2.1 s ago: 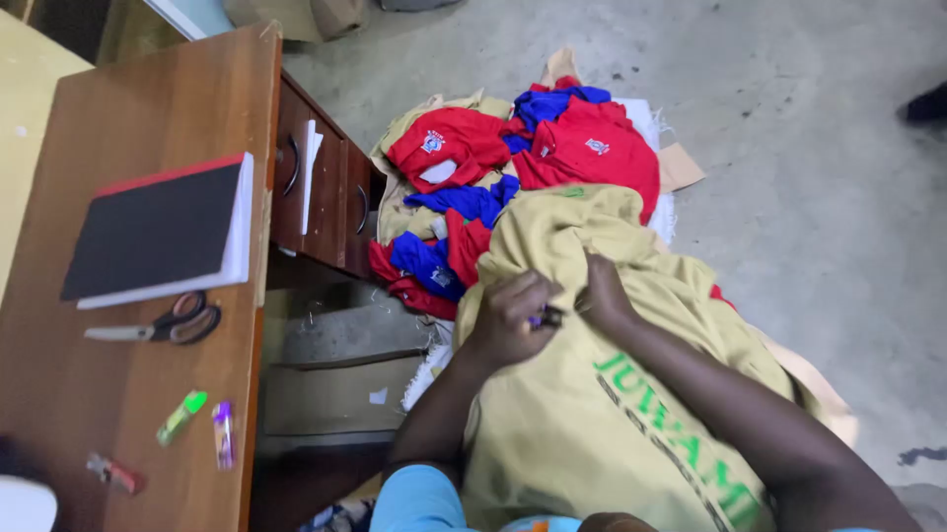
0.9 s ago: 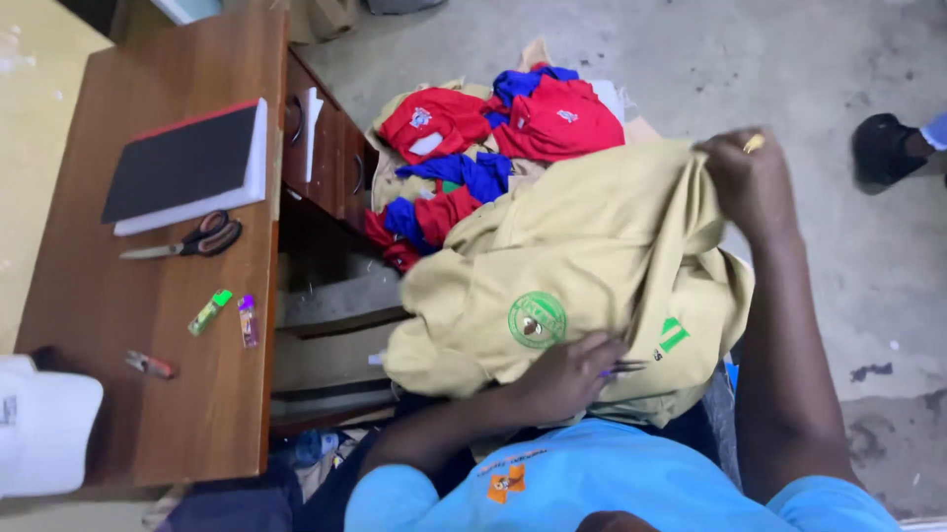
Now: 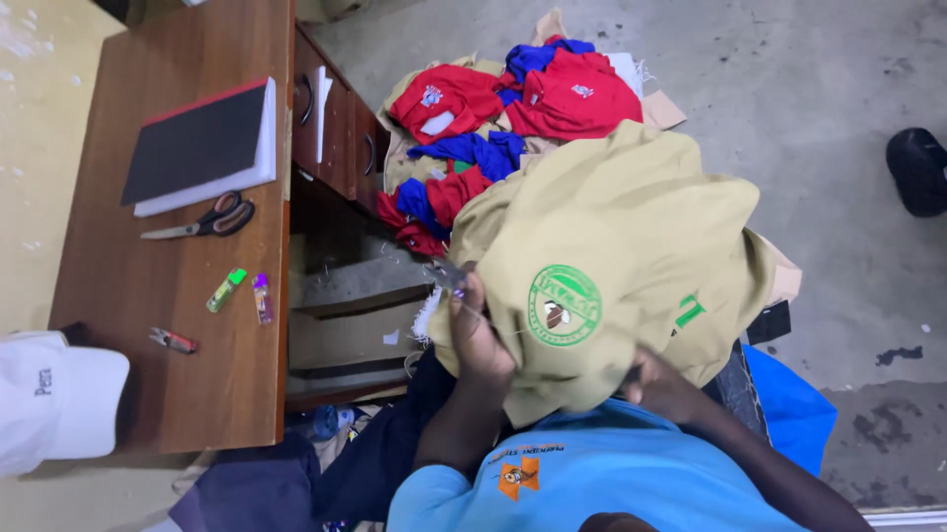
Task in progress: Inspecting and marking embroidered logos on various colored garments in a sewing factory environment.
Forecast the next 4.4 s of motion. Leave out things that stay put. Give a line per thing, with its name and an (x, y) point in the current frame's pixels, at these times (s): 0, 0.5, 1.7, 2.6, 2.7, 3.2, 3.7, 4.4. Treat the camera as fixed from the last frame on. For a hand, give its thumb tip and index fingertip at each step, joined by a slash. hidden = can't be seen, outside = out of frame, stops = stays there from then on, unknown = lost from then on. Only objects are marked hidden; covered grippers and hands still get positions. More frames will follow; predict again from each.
khaki garment with green embroidered logo: (599, 266) (610, 267) (613, 260) (617, 246) (612, 248) stops
purple thread snips: (451, 282) (489, 329) (622, 331) (632, 324) stops
left hand: (471, 267)/(479, 262) (516, 313)/(510, 318) (625, 341)/(623, 307) (632, 331)/(636, 302) (632, 331)/(636, 302) (631, 335)/(634, 306) (631, 333)/(637, 308) (631, 337)/(629, 303)
right hand: (631, 389)/(601, 362) (684, 279)/(677, 267) (658, 295)/(659, 260) (651, 299)/(650, 270) stops

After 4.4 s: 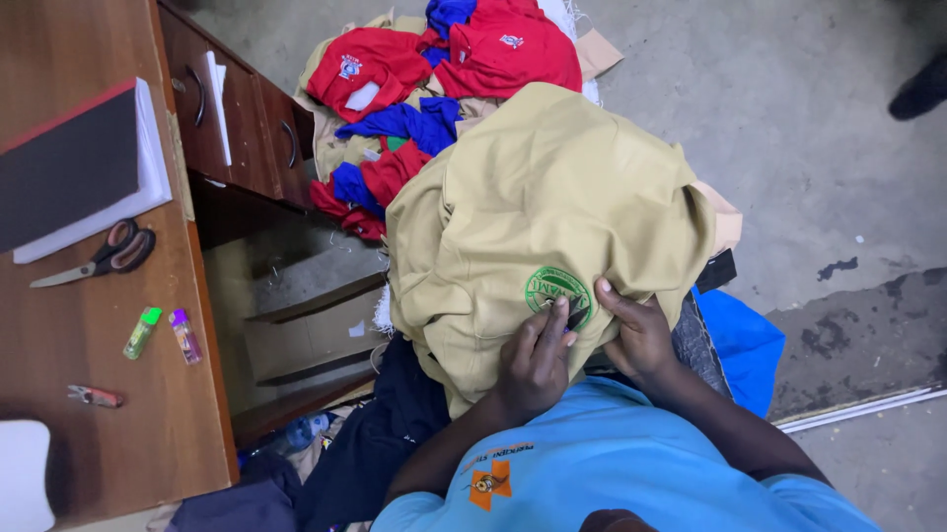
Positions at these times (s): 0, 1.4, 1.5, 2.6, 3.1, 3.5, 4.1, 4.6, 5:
purple thread snips: (571, 321) (567, 314) (557, 313) (509, 274) (521, 273) (526, 269) (526, 268) (530, 270) (533, 278)
left hand: (573, 333)/(567, 296) (568, 322)/(566, 299) (561, 323)/(555, 294) (540, 297)/(553, 280) (545, 290)/(552, 275) (548, 290)/(556, 277) (548, 286)/(554, 286) (551, 283)/(555, 277) (543, 285)/(549, 271)
right hand: (596, 279)/(598, 247) (594, 284)/(593, 253) (597, 282)/(596, 249) (580, 277)/(579, 241) (587, 271)/(590, 238) (582, 274)/(586, 240) (582, 273)/(590, 241) (578, 272)/(584, 242) (586, 271)/(592, 239)

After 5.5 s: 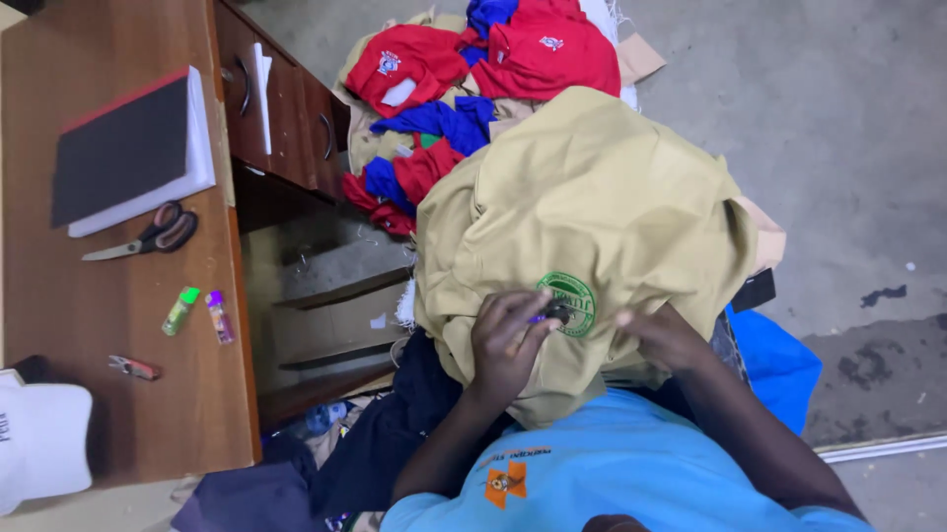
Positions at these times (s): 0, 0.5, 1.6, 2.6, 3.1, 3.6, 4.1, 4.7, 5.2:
purple thread snips: (549, 313) (552, 319) (564, 333) (550, 325) stops
left hand: (559, 321)/(549, 291) (560, 327)/(548, 307) (571, 343)/(563, 319) (558, 330)/(547, 310) (563, 336)/(554, 317) stops
right hand: (613, 302)/(604, 323) (632, 287)/(618, 288) (619, 295)/(607, 286) (615, 304)/(605, 292) (617, 305)/(609, 294) stops

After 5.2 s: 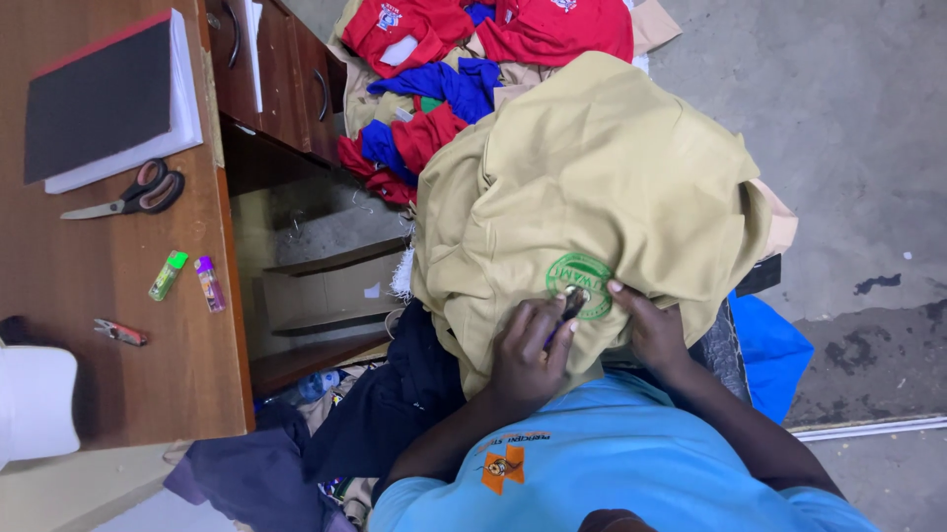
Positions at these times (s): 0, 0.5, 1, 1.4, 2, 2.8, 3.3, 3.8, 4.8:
right hand: (627, 292)/(624, 278) (627, 290)/(626, 276) (629, 291)/(628, 277) (628, 293)/(628, 278) (634, 293)/(632, 277) (668, 277)/(649, 273) (654, 268)/(625, 265) (667, 281)/(648, 277) (663, 278)/(643, 278)

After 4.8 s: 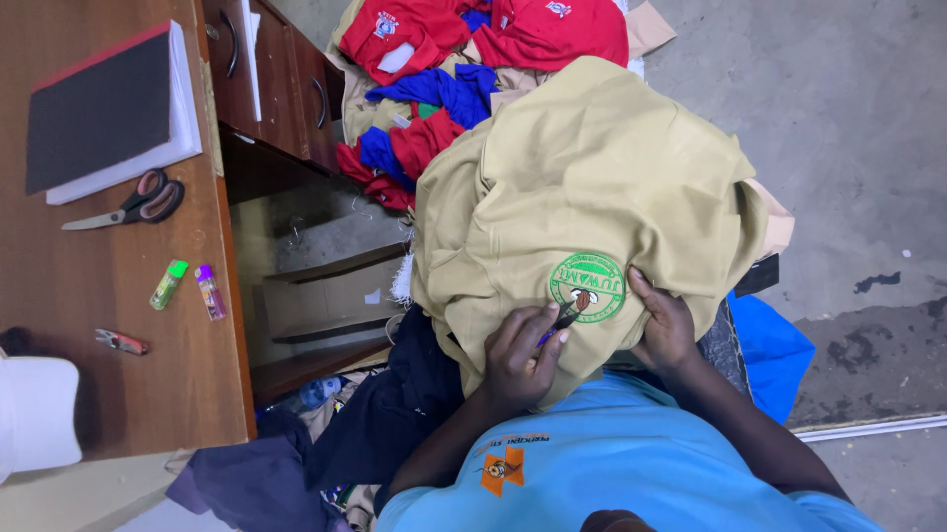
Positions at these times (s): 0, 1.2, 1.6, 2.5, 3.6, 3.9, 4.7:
right hand: (659, 281)/(639, 281) (654, 275)/(633, 280) (652, 274)/(631, 280) (643, 276)/(624, 281) (644, 275)/(621, 281) (619, 306)/(600, 291) (629, 287)/(607, 289)

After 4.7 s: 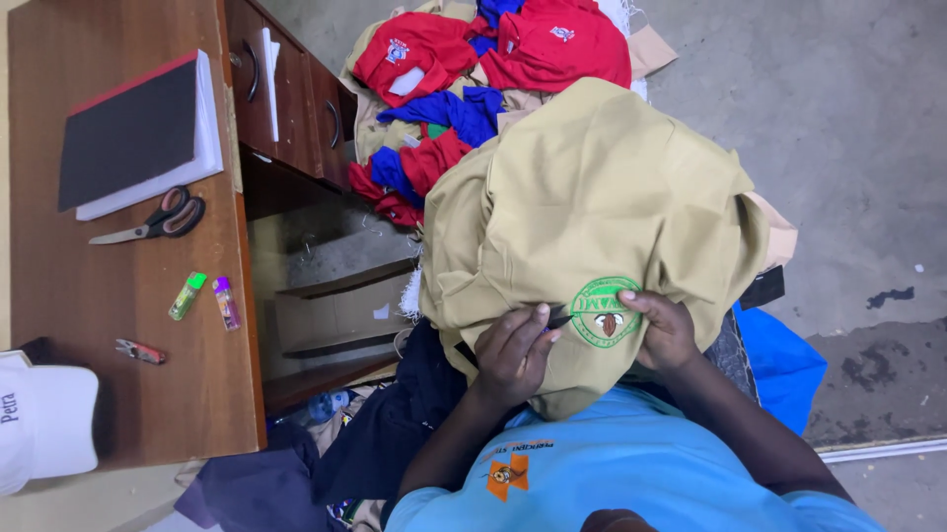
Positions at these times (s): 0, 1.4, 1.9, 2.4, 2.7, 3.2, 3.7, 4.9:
purple thread snips: (552, 324) (529, 296) (539, 297) (540, 297) (545, 290) (541, 290) (547, 292) hidden
left hand: (558, 330)/(549, 309) (545, 303)/(556, 284) (543, 305)/(554, 287) (551, 305)/(555, 287) (554, 296)/(557, 280) (549, 296)/(551, 280) (554, 292)/(559, 285) (527, 319)/(544, 300)
right hand: (632, 296)/(611, 298) (611, 313)/(610, 293) (613, 312)/(615, 287) (608, 311)/(611, 286) (595, 309)/(598, 280) (599, 316)/(601, 289) (597, 308)/(597, 283) (669, 252)/(625, 254)

